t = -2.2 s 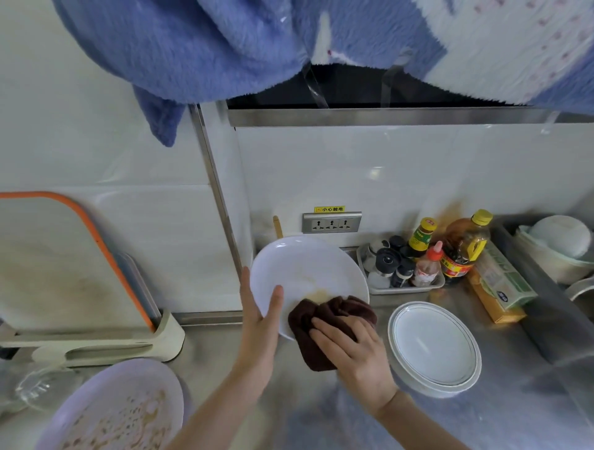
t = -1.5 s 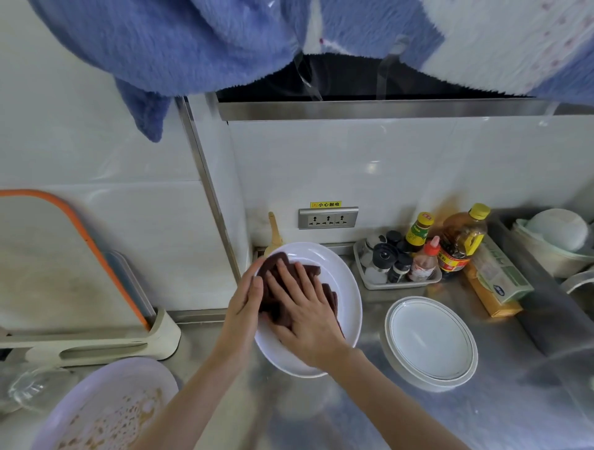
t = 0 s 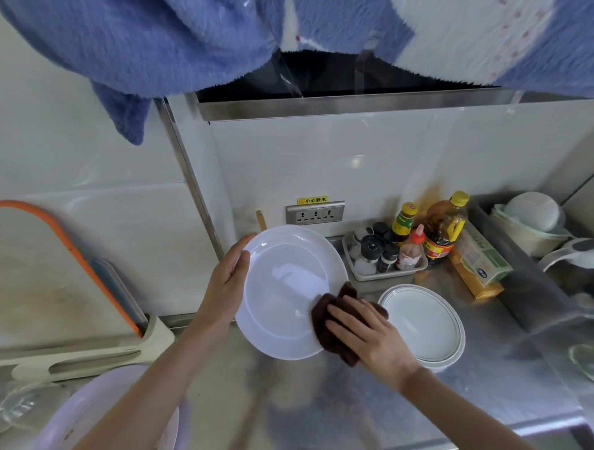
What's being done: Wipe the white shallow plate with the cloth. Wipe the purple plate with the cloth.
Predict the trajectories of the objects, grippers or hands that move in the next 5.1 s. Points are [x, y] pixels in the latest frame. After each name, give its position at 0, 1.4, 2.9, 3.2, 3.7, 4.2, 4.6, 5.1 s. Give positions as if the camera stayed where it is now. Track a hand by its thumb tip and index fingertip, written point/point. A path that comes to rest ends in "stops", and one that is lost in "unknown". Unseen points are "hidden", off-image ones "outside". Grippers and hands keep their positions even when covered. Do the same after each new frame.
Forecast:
white shallow plate: [291, 291] [422, 341] [421, 320] stops
dark brown cloth: [342, 321] [464, 393] [437, 347] [324, 356] [185, 430] outside [175, 446] [167, 427]
purple plate: [107, 418] [107, 418] [107, 418] [107, 418] [107, 418] [137, 441] [148, 434] [226, 357]
left hand: [244, 250]/[259, 233] [393, 332]/[391, 311] [381, 324]/[375, 320] [299, 345]/[298, 341] outside outside outside [139, 367]/[157, 360]
right hand: [341, 331]/[328, 315] [467, 363]/[465, 372] [431, 315]/[431, 331] [314, 331]/[316, 342] [172, 409]/[181, 407] [160, 422]/[166, 422] [163, 408]/[176, 403] outside/[157, 414]

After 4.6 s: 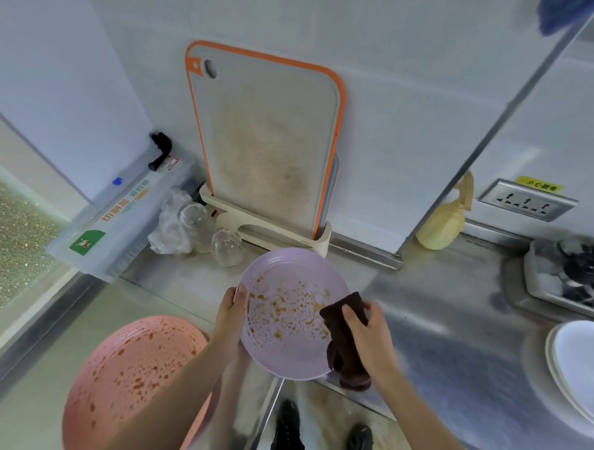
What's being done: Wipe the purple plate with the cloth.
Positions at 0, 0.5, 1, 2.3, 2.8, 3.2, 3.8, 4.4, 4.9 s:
dark brown cloth: [346, 339] [368, 323] [491, 333] [576, 330] [506, 321] [581, 310] [546, 337] outside [550, 316]
purple plate: [295, 314] [391, 293] [440, 295] [514, 299] [506, 320] [490, 314] [502, 290] [509, 298] [515, 292]
left hand: [244, 283]/[252, 293] [351, 263]/[356, 264] [412, 255]/[423, 253] [501, 226]/[512, 252] [479, 248]/[505, 225] [469, 244]/[487, 222] [486, 230]/[499, 210] [510, 221]/[530, 202] [519, 214]/[535, 196]
right hand: [345, 305]/[352, 307] [364, 343]/[361, 308] [495, 376]/[480, 329] [585, 369]/[569, 324] [510, 353]/[485, 314] [559, 351]/[573, 307] [547, 371]/[529, 329] [589, 347]/outside [541, 310]/[575, 324]

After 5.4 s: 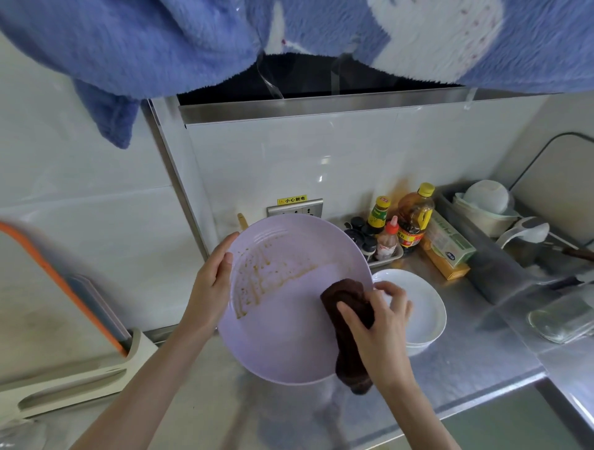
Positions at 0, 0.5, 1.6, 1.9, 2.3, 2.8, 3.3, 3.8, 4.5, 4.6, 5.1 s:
dark brown cloth: [349, 329] [348, 325] [273, 416] [281, 407] [301, 408] [310, 421] [283, 393] [276, 368] [297, 364] [301, 360] [290, 366]
purple plate: [295, 299] [321, 271] [284, 367] [285, 365] [286, 364] [292, 368] [289, 337] [288, 313] [294, 307] [291, 304] [288, 303]
left hand: [229, 252]/[240, 232] [285, 295]/[228, 252] [232, 394]/[226, 353] [235, 383]/[226, 351] [234, 366]/[227, 334] [251, 345]/[242, 317] [238, 345]/[229, 321] [233, 320]/[225, 294] [252, 334]/[231, 296] [243, 327]/[227, 289] [240, 320]/[223, 282]
right hand: [340, 304]/[353, 304] [358, 299]/[367, 307] [277, 380]/[285, 378] [245, 435]/[262, 402] [287, 449]/[293, 408] [320, 436]/[301, 425] [292, 401]/[273, 392] [278, 386]/[260, 365] [301, 370]/[279, 365] [307, 365]/[286, 364] [298, 375]/[274, 366]

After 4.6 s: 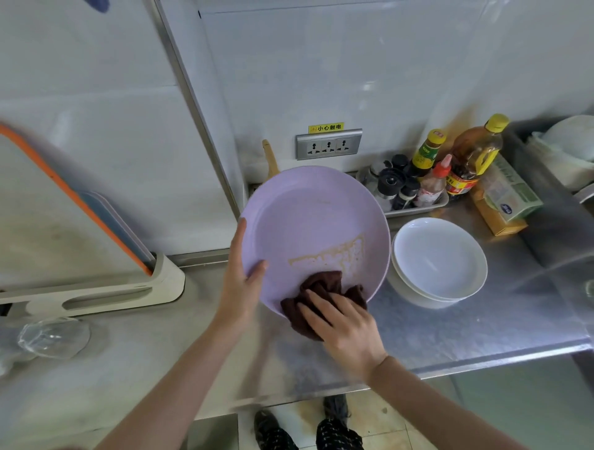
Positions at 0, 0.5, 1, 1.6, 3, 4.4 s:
dark brown cloth: [320, 301] [308, 306] [312, 301] [342, 285] [313, 229] [361, 243]
purple plate: [315, 243] [311, 242] [311, 239] [318, 231] [327, 257] [313, 253]
left hand: [261, 262]/[245, 220] [258, 255]/[241, 213] [257, 249]/[244, 207] [266, 250]/[246, 204] [270, 228]/[276, 205] [250, 229]/[255, 202]
right hand: [326, 306]/[304, 302] [315, 315]/[291, 303] [320, 312]/[296, 300] [350, 290]/[326, 287] [284, 243]/[289, 215] [339, 251]/[352, 239]

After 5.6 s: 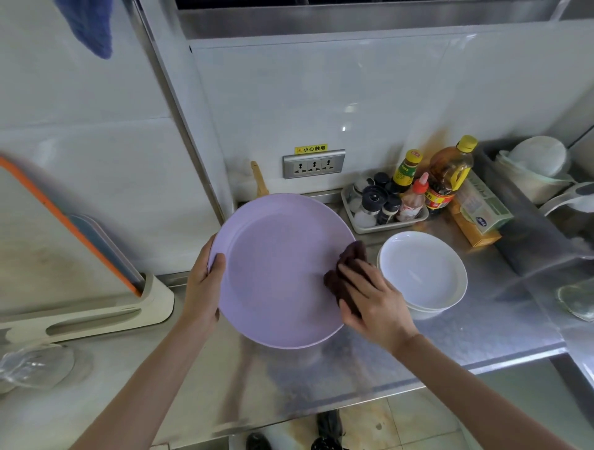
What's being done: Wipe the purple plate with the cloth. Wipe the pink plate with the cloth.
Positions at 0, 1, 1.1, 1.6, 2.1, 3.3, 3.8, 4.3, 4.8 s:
dark brown cloth: [347, 277] [359, 292] [360, 298] [356, 299] [365, 303] outside outside outside outside
purple plate: [284, 271] [299, 301] [305, 297] [310, 277] [312, 270] stops
left hand: [222, 254]/[227, 229] [255, 276]/[252, 252] [266, 289]/[238, 266] [296, 288]/[275, 269] [285, 293]/[266, 277] outside outside outside outside
right hand: [343, 292]/[339, 273] [352, 285]/[358, 280] [356, 290]/[361, 285] [355, 286]/[363, 285] [370, 288]/[373, 285] outside outside outside outside

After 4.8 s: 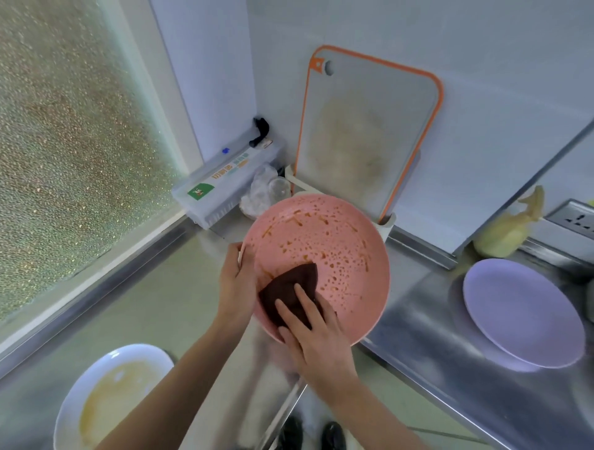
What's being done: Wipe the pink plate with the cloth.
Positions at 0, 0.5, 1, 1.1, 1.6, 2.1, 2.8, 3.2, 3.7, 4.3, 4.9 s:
dark brown cloth: [290, 293] [368, 287] [339, 299] [360, 296] [335, 301] [355, 274] [364, 304] [365, 295] [372, 298] [388, 298] [373, 294]
pink plate: [315, 270] [339, 260] [338, 258] [340, 257] [347, 260] [371, 235] [378, 262] [384, 256] [375, 258] [376, 256] [351, 258]
left hand: [247, 244]/[258, 250] [272, 233]/[283, 246] [275, 223]/[288, 221] [278, 217]/[290, 219] [287, 219]/[298, 218] [332, 242]/[333, 230] [325, 236]/[330, 200] [320, 262]/[315, 215] [317, 250]/[319, 207] [323, 233]/[314, 187] [305, 258]/[299, 222]
right hand: [282, 318]/[276, 300] [367, 312]/[358, 293] [333, 331]/[334, 310] [353, 328]/[353, 306] [331, 333]/[327, 305] [354, 300]/[347, 273] [365, 331]/[342, 318] [368, 310]/[337, 305] [363, 329]/[350, 292] [395, 316]/[373, 310] [373, 328]/[359, 306]

